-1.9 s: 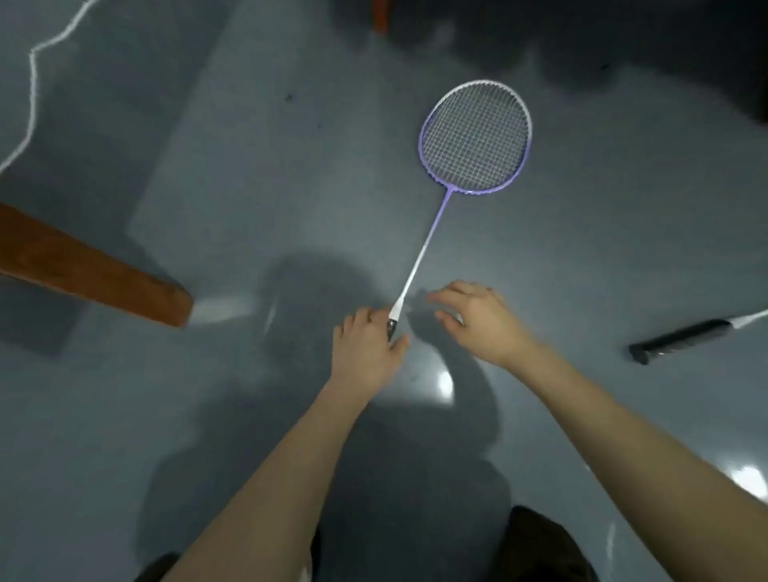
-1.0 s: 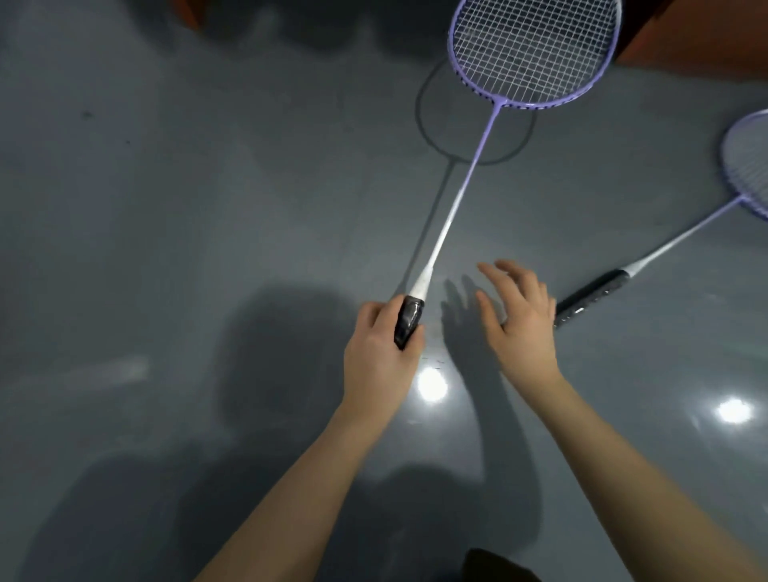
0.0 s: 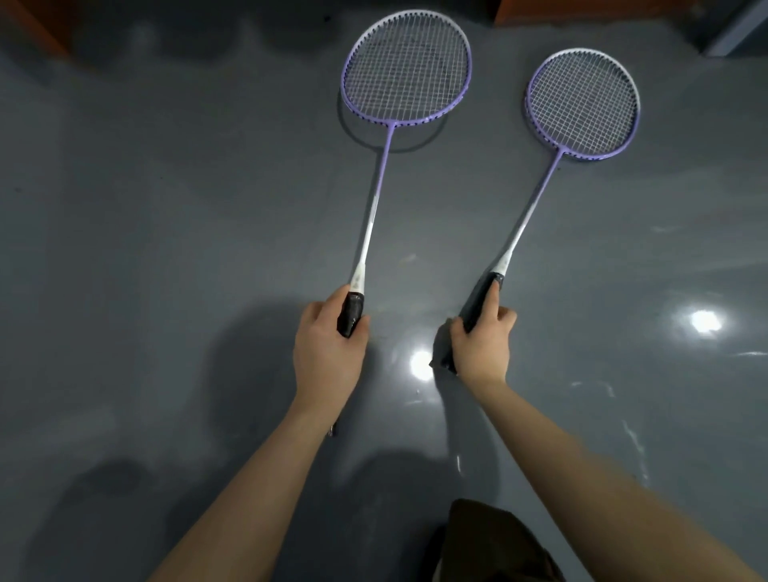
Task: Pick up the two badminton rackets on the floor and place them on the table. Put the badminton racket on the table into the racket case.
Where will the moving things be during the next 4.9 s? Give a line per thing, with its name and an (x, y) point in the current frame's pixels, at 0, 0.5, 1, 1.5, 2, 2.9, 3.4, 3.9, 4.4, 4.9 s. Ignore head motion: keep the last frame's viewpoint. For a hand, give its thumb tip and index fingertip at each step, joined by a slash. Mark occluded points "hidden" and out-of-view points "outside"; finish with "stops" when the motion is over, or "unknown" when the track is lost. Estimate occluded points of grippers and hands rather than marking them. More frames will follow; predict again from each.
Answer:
purple and white badminton racket: (380, 174) outside hidden hidden hidden hidden hidden hidden hidden hidden
left hand: (362, 318)/(354, 285) (301, 371)/(283, 231) unknown
right hand: (455, 317)/(498, 277) (640, 374)/(699, 245) unknown

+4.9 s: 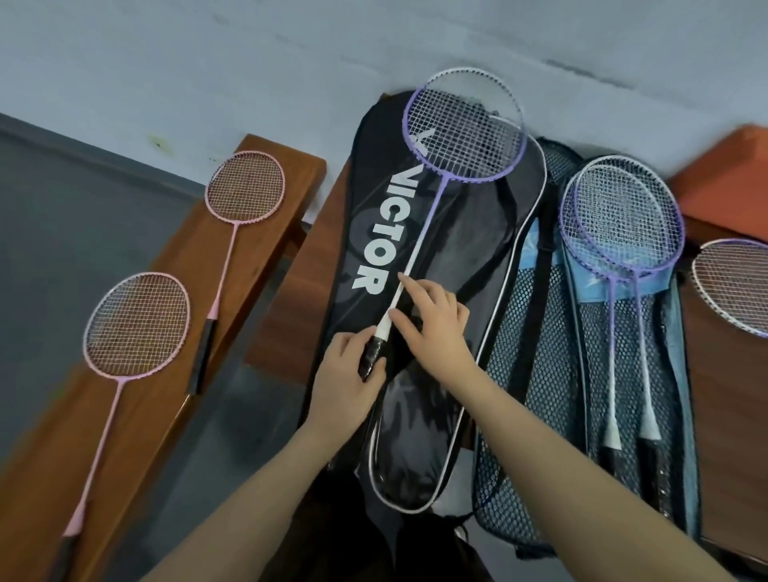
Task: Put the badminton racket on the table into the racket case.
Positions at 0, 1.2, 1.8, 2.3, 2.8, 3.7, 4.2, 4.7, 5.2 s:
purple and white badminton racket: (430, 218) (732, 292) (716, 293) (678, 313) (696, 311) stops
purple and white badminton racket: (738, 286) (738, 286) (753, 280) (748, 309) (743, 373) (761, 405) (739, 386) (643, 324) (643, 328)
left hand: (381, 358)/(374, 324) (720, 417)/(714, 375) (703, 363)/(697, 339) (667, 372)/(650, 352) (716, 362)/(675, 347) outside/(763, 329) outside/(755, 298) (646, 257)/(625, 223) (627, 276)/(609, 253)
right hand: (394, 307)/(402, 273) outside outside (739, 354)/(752, 360) (741, 365)/(728, 352) outside outside (673, 279)/(675, 261) (678, 295)/(673, 279)

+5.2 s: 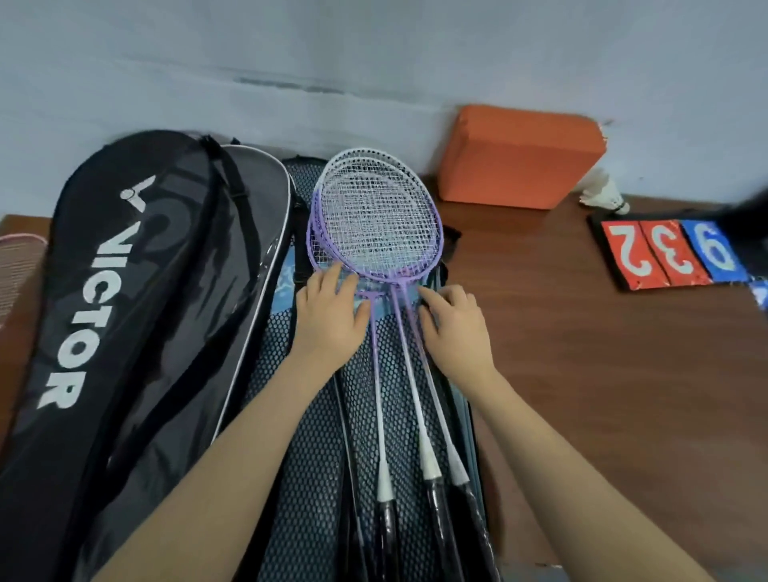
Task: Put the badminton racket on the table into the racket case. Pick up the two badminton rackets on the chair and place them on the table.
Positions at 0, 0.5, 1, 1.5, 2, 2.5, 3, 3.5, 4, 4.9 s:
left hand: (366, 300)/(353, 277) (544, 503)/(527, 462) outside outside outside outside outside outside outside outside
right hand: (425, 306)/(422, 288) (661, 516)/(642, 488) outside outside outside outside outside outside outside outside

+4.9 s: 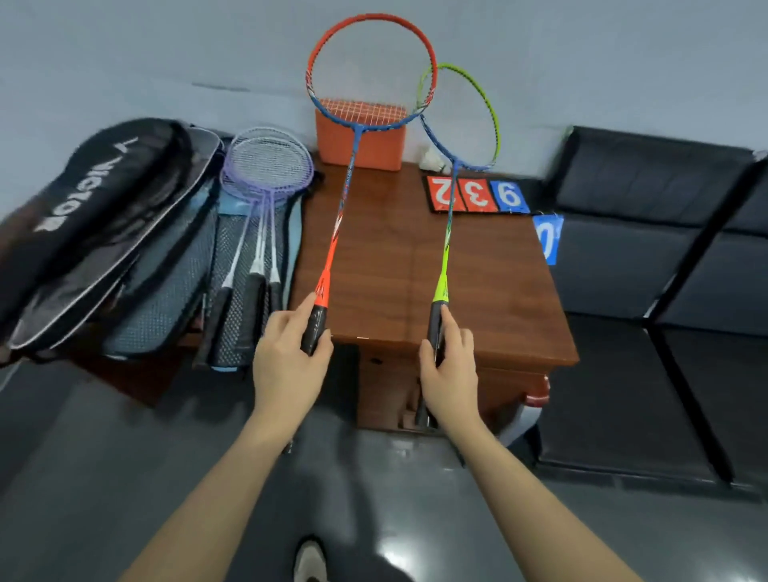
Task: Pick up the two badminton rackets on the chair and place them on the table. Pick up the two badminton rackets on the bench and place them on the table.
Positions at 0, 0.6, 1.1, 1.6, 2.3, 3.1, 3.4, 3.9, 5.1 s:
red and blue badminton racket: (348, 180) (234, 166) (250, 190) (255, 209) (257, 224) stops
green and blue badminton racket: (451, 206) (303, 144) (284, 161) (264, 194) (263, 203) stops
pink badminton racket: hidden (4, 199) (4, 199) (4, 199) (4, 199) (4, 199) (4, 199) (4, 199) outside
left hand: (325, 332)/(312, 289) (222, 257)/(210, 230) (250, 267)/(238, 244) (235, 286)/(237, 261) (200, 278)/(204, 260) outside outside outside outside
right hand: (425, 339)/(445, 302) (302, 269)/(307, 232) (295, 257)/(297, 225) (255, 278)/(263, 250) (250, 276)/(257, 264) outside outside outside outside

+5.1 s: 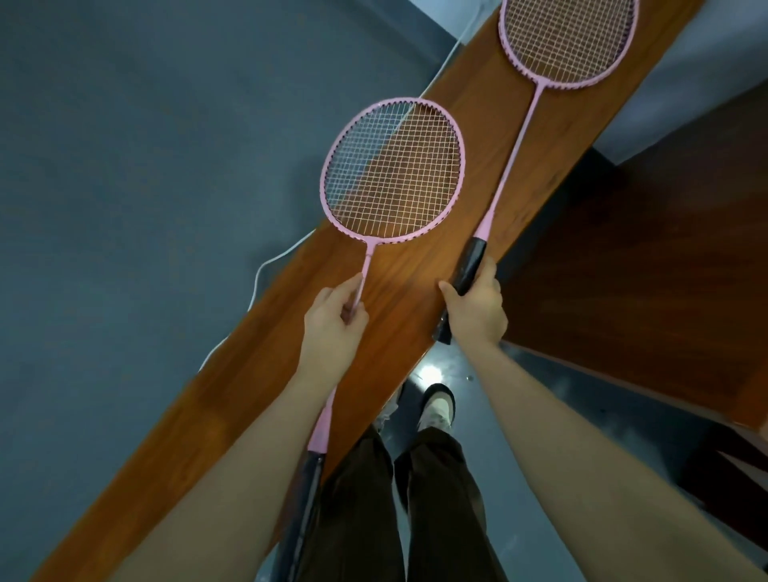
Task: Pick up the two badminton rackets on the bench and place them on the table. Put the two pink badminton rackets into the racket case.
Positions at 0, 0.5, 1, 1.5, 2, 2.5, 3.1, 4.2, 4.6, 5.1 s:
pink badminton racket: (360, 288) (364, 256) outside hidden hidden outside outside outside stops
pink badminton racket: (521, 134) (581, 101) hidden hidden hidden hidden outside outside stops
left hand: (359, 303)/(356, 271) (363, 286)/(361, 244) unknown
right hand: (444, 277)/(487, 251) (513, 328)/(566, 284) unknown

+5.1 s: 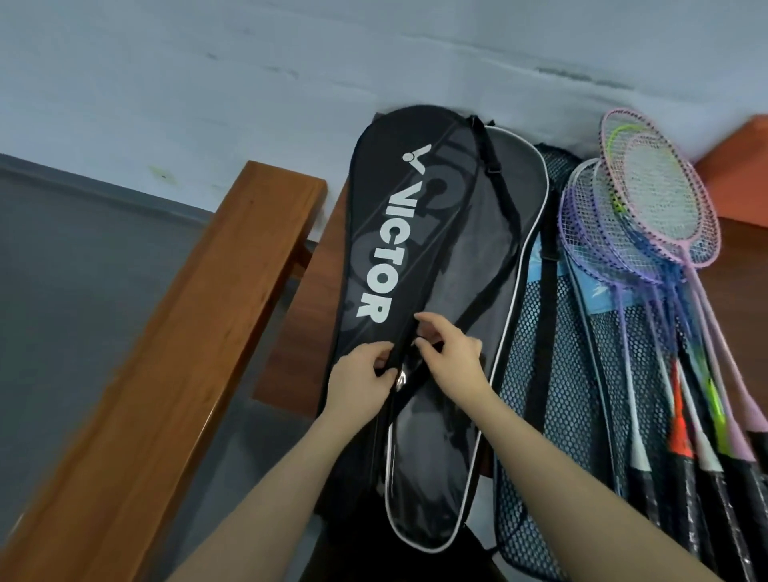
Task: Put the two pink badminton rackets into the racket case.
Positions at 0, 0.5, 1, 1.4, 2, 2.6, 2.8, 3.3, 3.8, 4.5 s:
pink badminton racket: (707, 302) (707, 302) (707, 302) (707, 302) (707, 302) (707, 302) (707, 302) (719, 315) (707, 320) (692, 314)
black Victor racket case: (378, 306) (368, 307) (404, 291) (407, 285) (519, 285) (572, 323) (565, 325) (561, 319) (561, 323) (546, 329)
left hand: (394, 367)/(397, 342) (363, 351)/(369, 323) (377, 304)/(367, 263) (371, 275)/(368, 236) (498, 282)/(508, 241) (611, 303)/(626, 271) (616, 307)/(631, 273) (606, 308)/(623, 271) (609, 310)/(620, 273) (595, 309)/(604, 271)
right hand: (418, 337)/(415, 310) (401, 310)/(405, 281) (427, 293)/(417, 257) (434, 274)/(435, 249) (575, 286)/(565, 260) (680, 339)/(673, 315) (725, 339)/(722, 319) (733, 337)/(728, 313) (718, 357)/(713, 337) (707, 333)/(714, 297)

